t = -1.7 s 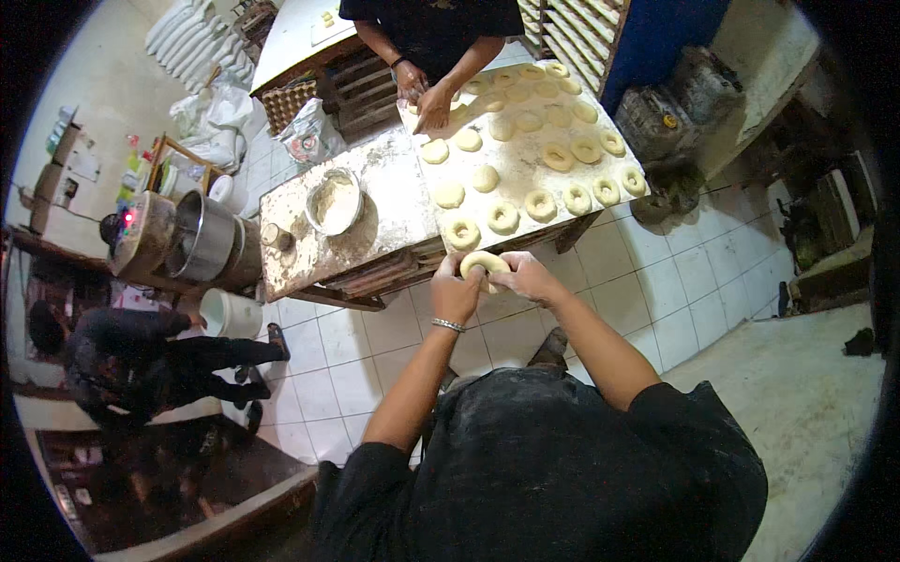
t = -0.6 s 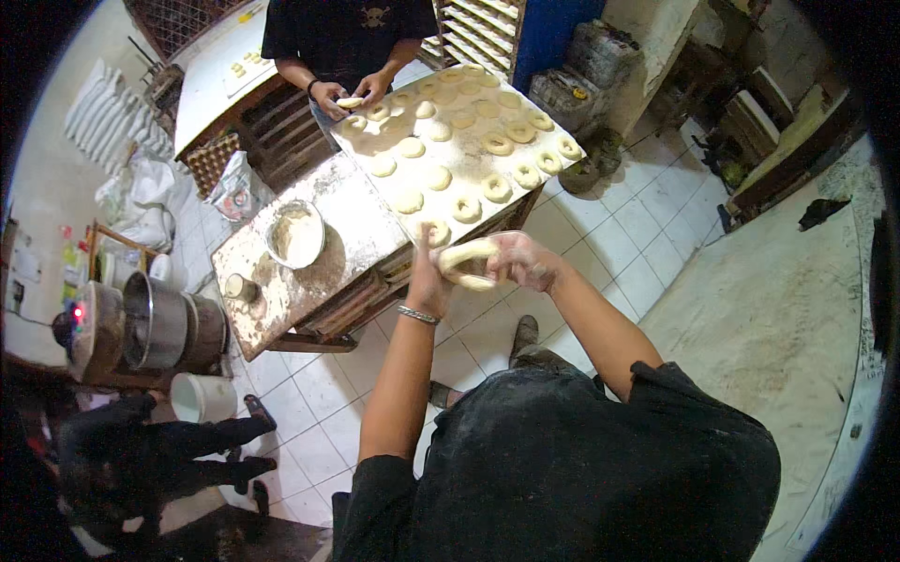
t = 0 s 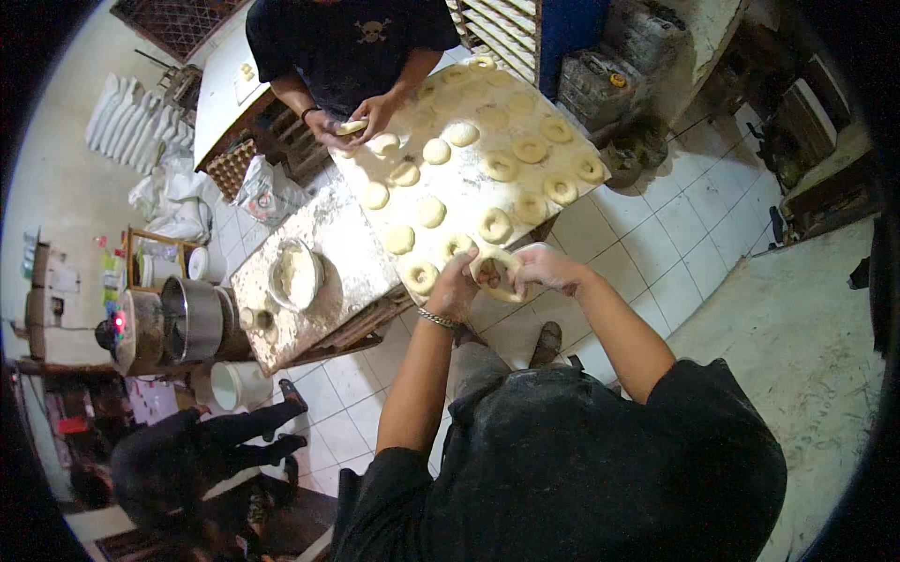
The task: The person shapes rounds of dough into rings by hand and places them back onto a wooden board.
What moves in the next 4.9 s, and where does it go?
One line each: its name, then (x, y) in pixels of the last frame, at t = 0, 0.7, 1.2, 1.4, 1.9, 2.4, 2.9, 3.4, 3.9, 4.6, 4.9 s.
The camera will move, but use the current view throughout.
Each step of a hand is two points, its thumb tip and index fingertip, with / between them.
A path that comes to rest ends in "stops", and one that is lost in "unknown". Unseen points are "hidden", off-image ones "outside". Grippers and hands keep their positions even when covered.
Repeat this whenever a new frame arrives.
dough ring: (496, 274) (467, 187) stops
dough ring: (499, 166) (506, 172) (515, 163) (534, 183) (569, 204) (499, 166) stops
dough piece: (429, 211) (429, 211) (429, 211) (429, 211) (429, 211) (429, 211) (433, 220) (482, 232) (429, 308) (419, 326) (446, 317)
left hand: (484, 259)/(499, 269) (471, 234)/(471, 238) (504, 146)/(510, 171) (511, 155)/(532, 178) (533, 190)/(543, 206) (505, 186)/(500, 192) (432, 226)/(429, 215) (479, 239)/(476, 233) (426, 309)/(424, 304) (393, 301)/(424, 305) (414, 278)/(456, 291)
right hand: (517, 266)/(514, 272) (510, 186)/(517, 174) (507, 175)/(509, 157) (531, 175)/(524, 173) (560, 195)/(555, 216) (509, 178)/(520, 172) (519, 188)/(531, 184) (483, 238)/(484, 232) (437, 311)/(439, 295) (436, 328)/(439, 315) (460, 285)/(455, 297)

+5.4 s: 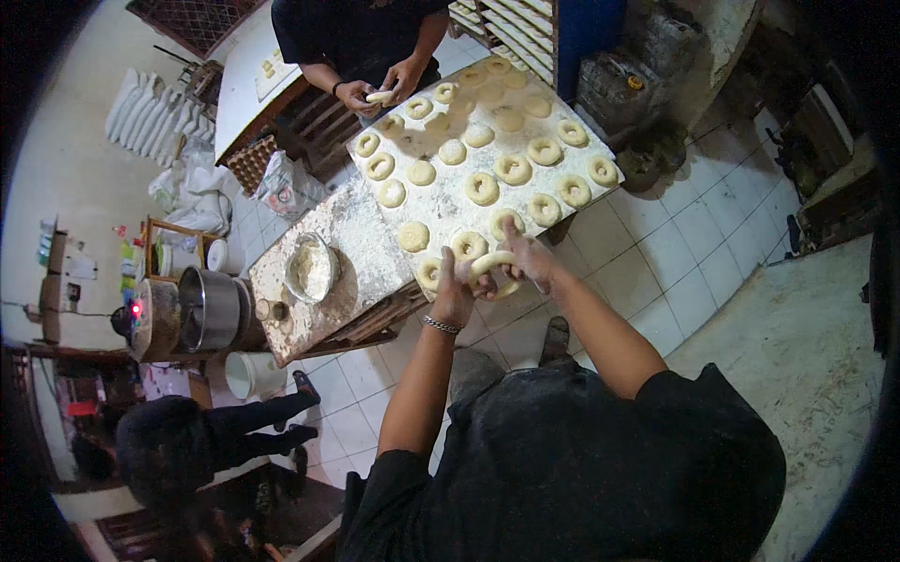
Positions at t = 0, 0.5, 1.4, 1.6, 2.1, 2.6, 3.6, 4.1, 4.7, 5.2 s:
dough piece: (492, 270) (464, 243) (446, 211) stops
dough piece: (413, 236) (413, 236) (421, 240) (432, 242) (438, 318) (393, 362) (407, 358) (465, 279) (447, 250) (415, 238)
left hand: (443, 247)/(485, 255) (468, 251)/(475, 250) (420, 247)/(413, 240) (424, 249)/(418, 243) (433, 316)/(430, 304) (391, 363)/(386, 354) (388, 341)/(415, 357) (442, 252)/(467, 277) (440, 267)/(441, 264) (412, 264)/(412, 266)
right hand: (489, 232)/(497, 269) (481, 244)/(481, 247) (458, 224)/(475, 217) (437, 252)/(449, 239) (444, 320)/(441, 302) (402, 364)/(411, 350) (393, 351)/(413, 362) (472, 230)/(474, 269) (451, 247)/(450, 251) (449, 232)/(459, 227)

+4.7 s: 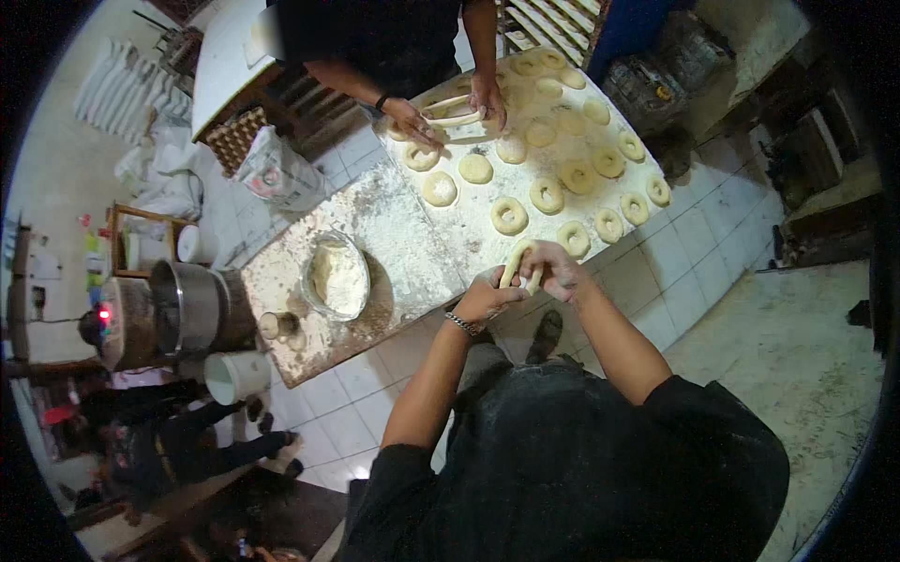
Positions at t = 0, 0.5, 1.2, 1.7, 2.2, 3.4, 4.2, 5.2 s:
dough piece: (523, 267) (464, 242) stops
dough piece: (437, 188) (437, 188) (448, 180) (513, 194) (496, 221) (564, 218) (485, 198) (444, 191)
left hand: (511, 283)/(508, 279) (460, 273)/(454, 273) (489, 253)/(470, 247) (510, 201)/(499, 198) (489, 235)/(481, 233) (535, 196)/(556, 225) (443, 182)/(488, 203) (461, 211)/(443, 200)
right hand: (528, 264)/(521, 265) (509, 241)/(517, 235) (452, 192)/(457, 175) (513, 201)/(505, 184) (497, 225)/(498, 211) (573, 171)/(562, 220) (497, 177)/(496, 215) (486, 179)/(487, 164)

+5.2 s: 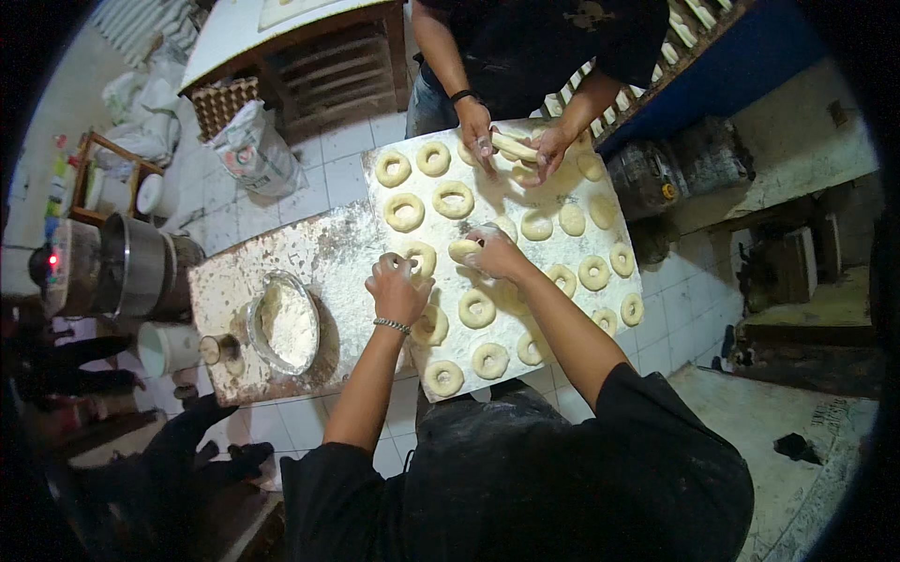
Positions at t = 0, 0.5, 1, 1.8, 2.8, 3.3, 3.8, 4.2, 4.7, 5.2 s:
dough piece: (464, 250) (506, 302) (493, 340) (552, 395) (560, 321) (484, 255) (472, 251) (463, 253) stops
dough piece: (503, 228) (503, 228) (503, 228) (503, 228) (503, 228) (503, 228) (503, 228) (514, 239) (566, 290) (559, 354)
left hand: (430, 285)/(415, 268) (497, 310)/(485, 298) (500, 344)/(491, 345) (551, 375)/(553, 386) (559, 327)/(552, 342) (475, 267)/(476, 266) (462, 257)/(451, 236) (474, 266)/(452, 252) (562, 292)/(554, 288) (540, 335)/(555, 333)
right hand: (466, 258)/(471, 239) (514, 306)/(502, 281) (495, 358)/(495, 330) (563, 368)/(550, 364) (561, 301)/(551, 311) (492, 260)/(491, 259) (514, 232)/(512, 211) (519, 248)/(515, 232) (571, 299)/(558, 277) (568, 365)/(566, 341)

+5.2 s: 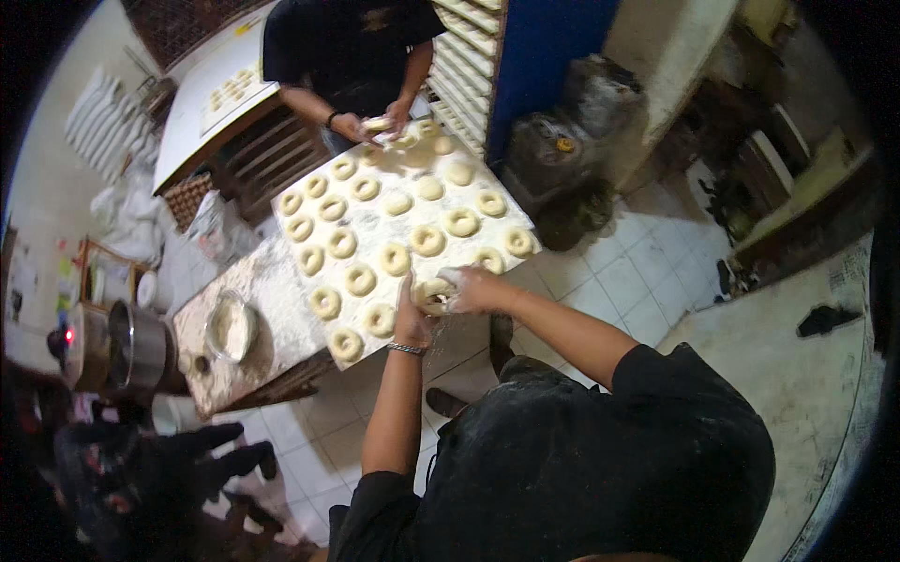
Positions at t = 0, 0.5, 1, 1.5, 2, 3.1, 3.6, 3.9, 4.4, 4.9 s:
dough piece: (435, 294) (475, 260) (517, 245) (489, 258) (409, 231) (374, 219) stops
dough piece: (397, 202) (397, 202) (397, 202) (397, 202) (397, 202) (412, 197) (426, 233) (413, 224) (416, 243) (452, 237)
left hand: (408, 281)/(427, 278) (430, 234)/(478, 241) (476, 225)/(493, 223) (461, 239)/(482, 254) (424, 260)/(422, 252) (404, 220)/(386, 225) (424, 241)/(417, 238) (407, 234)/(391, 228) (414, 235)/(411, 232) (429, 208)/(454, 220)
right hand: (449, 304)/(445, 284) (471, 233)/(468, 256) (532, 201)/(530, 245) (492, 244)/(489, 260) (423, 222)/(416, 224) (415, 202)/(414, 196) (424, 239)/(418, 230) (415, 230)/(407, 228) (427, 247)/(423, 243) (439, 213)/(448, 223)

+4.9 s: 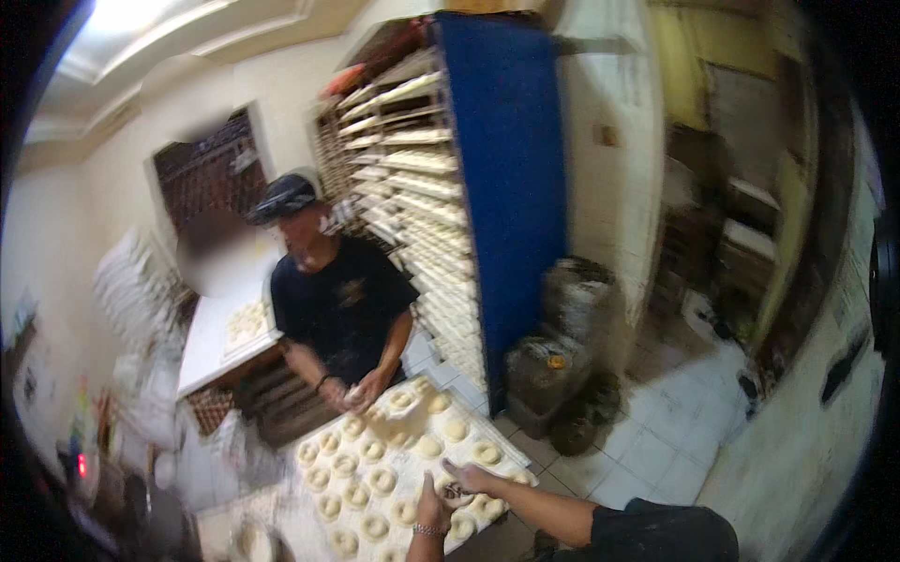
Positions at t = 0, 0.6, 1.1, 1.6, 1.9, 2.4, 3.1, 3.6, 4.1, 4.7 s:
dough piece: (453, 492) (468, 473) (425, 486) (441, 472) (466, 477) (428, 486) (410, 473) stops
dough piece: (429, 447) (429, 447) (429, 447) (429, 447) (429, 447) (429, 447) (432, 452) (447, 440) (455, 486) (462, 501)
left hand: (427, 472)/(453, 475) (439, 462)/(460, 476) (396, 466)/(433, 483) (409, 462)/(437, 474) (440, 460)/(455, 473) (418, 484)/(415, 481) (418, 491)/(407, 484) (445, 454)/(439, 447) (453, 491)/(449, 488) (437, 487)/(462, 494)
right hand: (439, 471)/(451, 475) (442, 452)/(462, 476) (419, 465)/(439, 488) (447, 439)/(448, 469) (454, 457)/(463, 481) (444, 488)/(446, 490) (438, 452)/(434, 441) (450, 453)/(443, 443) (454, 490)/(452, 483) (464, 507)/(463, 495)

